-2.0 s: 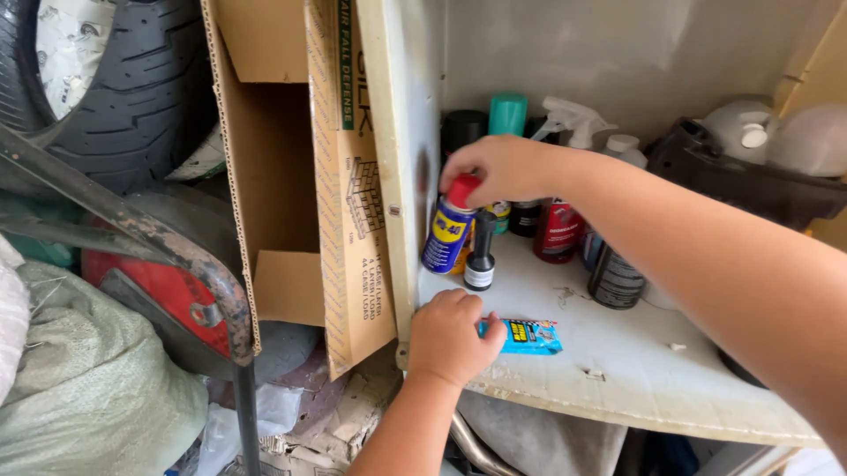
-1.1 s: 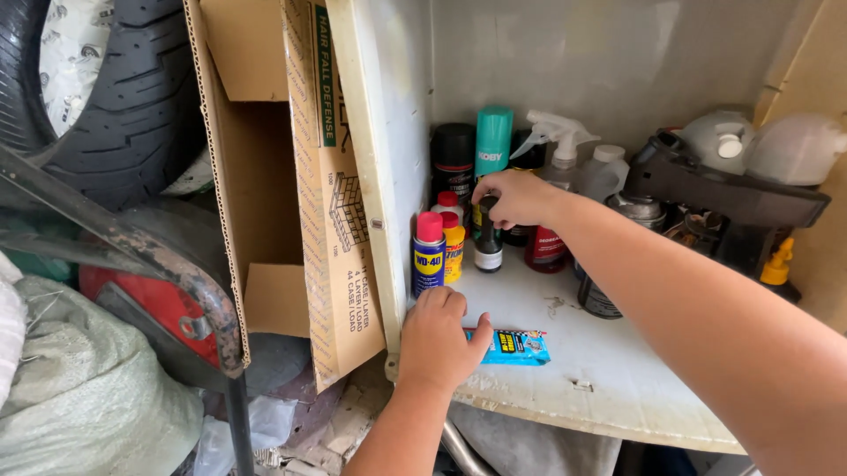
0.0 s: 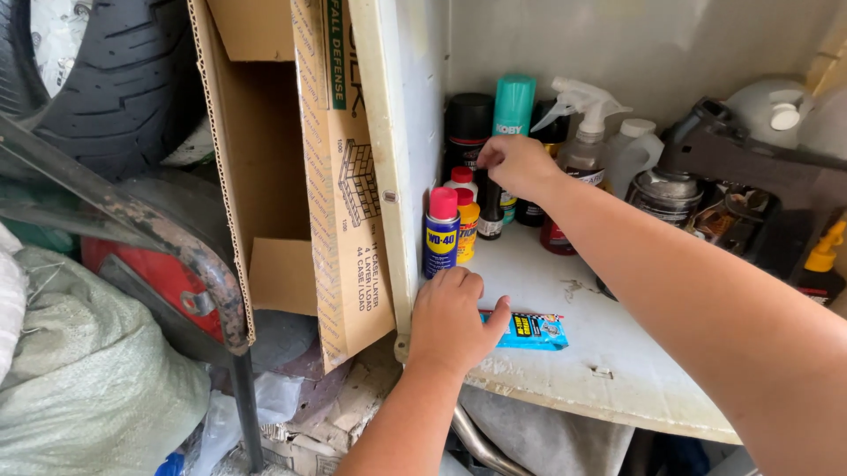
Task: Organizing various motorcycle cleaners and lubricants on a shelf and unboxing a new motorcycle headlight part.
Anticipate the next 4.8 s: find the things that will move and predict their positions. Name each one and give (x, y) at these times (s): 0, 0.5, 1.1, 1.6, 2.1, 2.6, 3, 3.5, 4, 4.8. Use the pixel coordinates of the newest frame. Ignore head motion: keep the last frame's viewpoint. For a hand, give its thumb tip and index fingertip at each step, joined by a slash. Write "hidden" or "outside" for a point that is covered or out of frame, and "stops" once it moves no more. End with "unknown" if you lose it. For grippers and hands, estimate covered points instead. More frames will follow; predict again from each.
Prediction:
blue WD-40 can with red cap: (441, 235) (441, 235) (441, 235) (446, 268) (507, 206) (526, 197) stops
blue adhesive packet: (529, 329) (529, 329) (529, 329) (529, 329) (529, 329) (529, 329) (533, 336) (534, 252) (499, 241) (508, 245)
thin red straw: (536, 315) (536, 315) (536, 315) (536, 315) (536, 315) (536, 315) (536, 315) (536, 315) (536, 315) (538, 294)
small glue tube: hidden hidden hidden (441, 314) (441, 314) (441, 314) (463, 315) (479, 309) (474, 286) hidden
small glue tube: hidden hidden hidden (438, 323) (438, 323) (438, 323) (458, 321) (466, 306) (473, 292) hidden
left hand: (504, 300)/(478, 301) (503, 301)/(475, 303) (486, 297)/(478, 290) (449, 215)/(450, 198) (514, 188)/(509, 165) (512, 187)/(505, 168) (439, 317)/(452, 313) (459, 310)/(459, 305) (453, 280)/(455, 278) (438, 266)/(439, 262)
right hand: (495, 174)/(484, 164) (492, 192)/(486, 170) (598, 245)/(577, 246) (625, 271)/(590, 265) (599, 286)/(575, 282) (593, 288)/(570, 287) (540, 350)/(531, 314) (549, 277)/(547, 248) (522, 254)/(520, 241) (530, 296)/(533, 295)

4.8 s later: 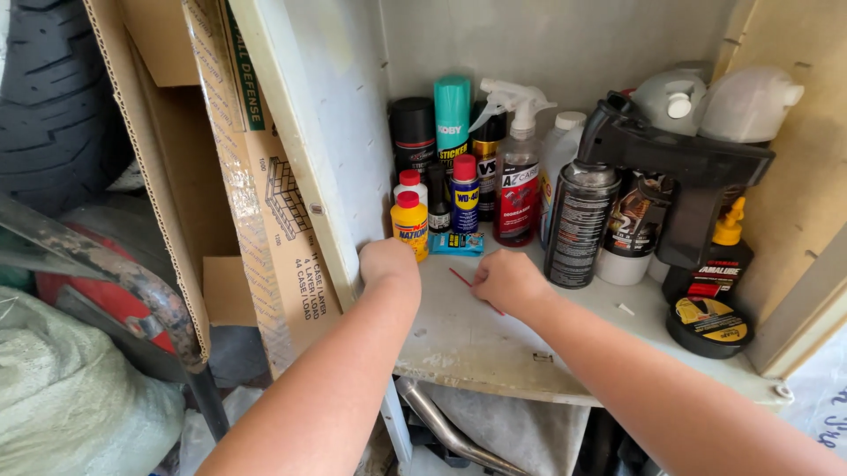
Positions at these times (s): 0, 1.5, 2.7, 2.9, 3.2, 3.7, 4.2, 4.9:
thin red straw: (474, 290) hidden (377, 290) (377, 290) (379, 284) (381, 274) (365, 314) (365, 314)
small glue tube: hidden (390, 290) (408, 282) (405, 287) (406, 294) (390, 312) (372, 334) (372, 334)
left hand: (393, 272)/(396, 268) (398, 347)/(397, 343) (435, 322)/(404, 317) (436, 313)/(390, 305) (436, 321)/(383, 304) (435, 336)/(385, 303) (394, 365)/(385, 364) (413, 425)/(464, 434)
right hand: (477, 293)/(482, 292) (436, 290)/(409, 286) (425, 290)/(409, 282) (434, 294)/(409, 286) (442, 292)/(409, 281) (428, 301)/(393, 286) (439, 282)/(415, 268) (726, 429)/(610, 406)

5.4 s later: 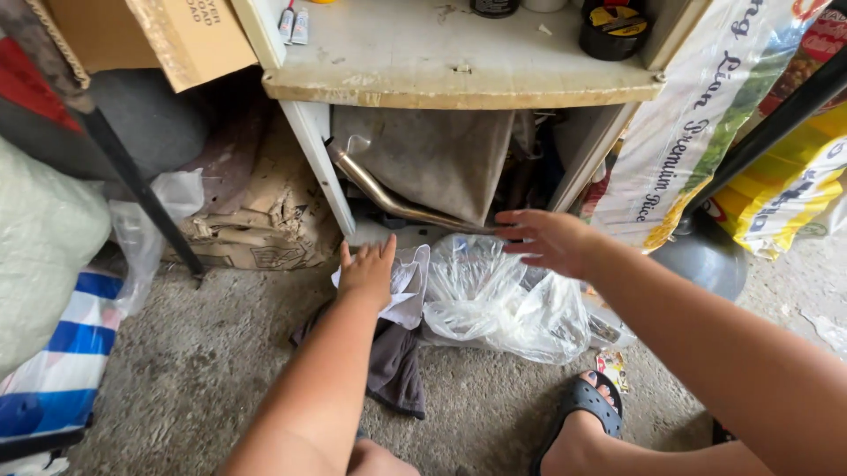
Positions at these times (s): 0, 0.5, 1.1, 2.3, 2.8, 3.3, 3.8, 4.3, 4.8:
white cloth: (401, 287) (390, 252) (496, 170) outside outside outside outside hidden hidden
left hand: (381, 284)/(390, 238) (388, 221)/(386, 209) (478, 183)/(464, 171) outside (460, 64)/(396, 52) outside outside (360, 89)/(376, 85) (391, 264)/(378, 257)
right hand: (516, 216)/(497, 218) (426, 255)/(427, 252) (549, 159)/(491, 165) outside (527, 65)/(552, 20) outside outside (574, 45)/(496, 82) (488, 212)/(479, 203)

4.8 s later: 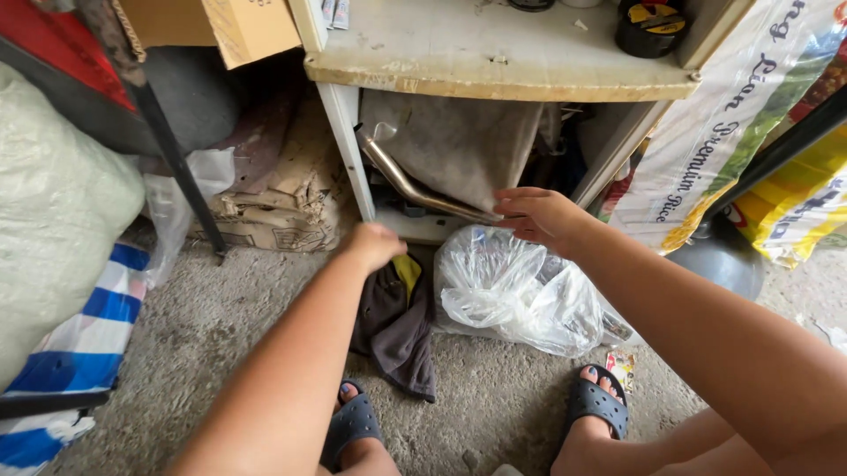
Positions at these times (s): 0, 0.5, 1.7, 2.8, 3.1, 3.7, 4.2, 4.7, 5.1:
large translucent plastic bag: (516, 291) (508, 289) (542, 314) (496, 266) (492, 297) (523, 271) (551, 262) (551, 262) (562, 307)
small colorful sticker card: (619, 368) (619, 368) (619, 368) (619, 368) (619, 368) (607, 381) (668, 276) (619, 289) hidden
left hand: (407, 251)/(394, 245) (471, 342)/(473, 343) (520, 322)/(522, 257) (446, 155)/(452, 156) (459, 209)/(452, 215) (512, 201)/(517, 179) (616, 290)/(634, 284) (609, 264)/(617, 262) (550, 294)/(523, 258)
right hand: (506, 203)/(496, 194) (515, 359)/(508, 315) (577, 329)/(567, 316) (696, 266)/(680, 249) (677, 272)/(660, 255) (608, 373)/(617, 365) (677, 278)/(678, 271) (617, 277)/(615, 263) (618, 282)/(602, 259)

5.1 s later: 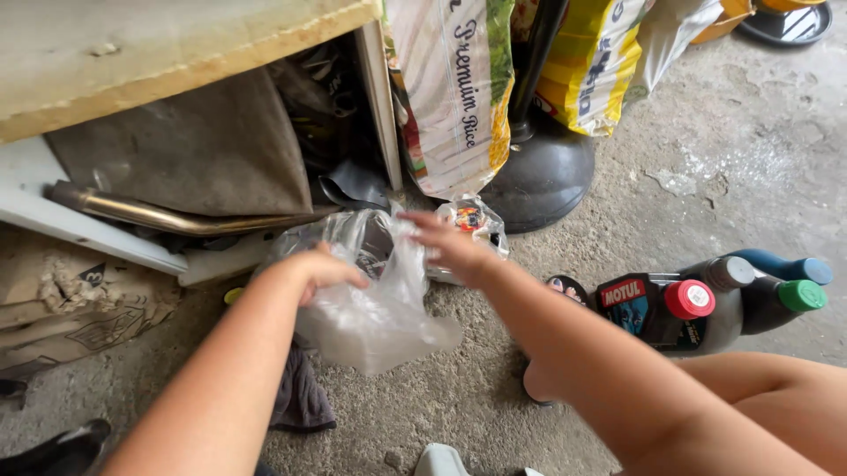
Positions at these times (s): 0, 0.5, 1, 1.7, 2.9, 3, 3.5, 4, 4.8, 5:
large translucent plastic bag: (364, 294) (343, 289) (287, 300) (280, 298) (289, 251) (321, 277) (345, 347) (326, 342) (328, 327) (326, 334)
dark RZ Racing box: hidden (269, 304) (269, 304) hidden (260, 311) (274, 321) (340, 392) (305, 394) (356, 357) (344, 361)
left hand: (366, 276)/(334, 246) (314, 305)/(284, 284) (220, 298)/(239, 268) (244, 304)/(255, 284) (225, 220)/(220, 201) (228, 232)/(224, 231) (305, 230)/(303, 235) (185, 272)/(210, 254) (251, 355)/(235, 304) (254, 336)/(223, 294)
right hand: (406, 240)/(396, 217) (451, 303)/(455, 299) (342, 344)/(328, 304) (316, 277)/(301, 252) (418, 170)/(416, 190) (440, 167)/(430, 191) (389, 127)/(358, 164) (398, 225)/(382, 187) (355, 309)/(345, 281) (337, 341)/(319, 319)

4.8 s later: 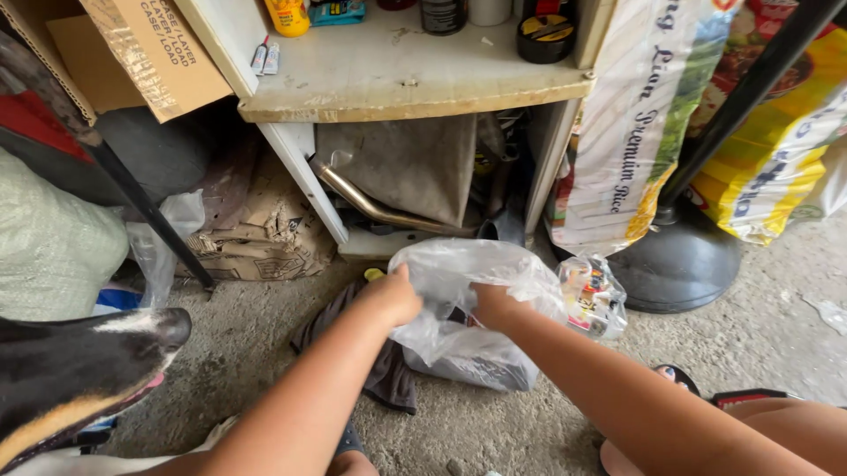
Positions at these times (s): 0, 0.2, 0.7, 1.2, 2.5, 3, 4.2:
large translucent plastic bag: (470, 307) (470, 311) (466, 309) (468, 315) (489, 353) (459, 326) (444, 375)
dark RZ Racing box: (470, 346) (461, 347) (461, 347) (467, 333) (454, 308) (506, 175) (467, 271)
left hand: (405, 306)/(404, 266) (415, 292)/(402, 255) (445, 326)/(422, 284) (432, 283)/(435, 276) (390, 276)/(408, 263) (388, 286)/(383, 268) (435, 240)/(417, 239)
right hand: (475, 312)/(472, 286) (454, 330)/(443, 308) (465, 336)/(468, 316) (465, 315)/(457, 301) (480, 303)/(493, 271) (607, 200)/(579, 202) (512, 306)/(562, 265)

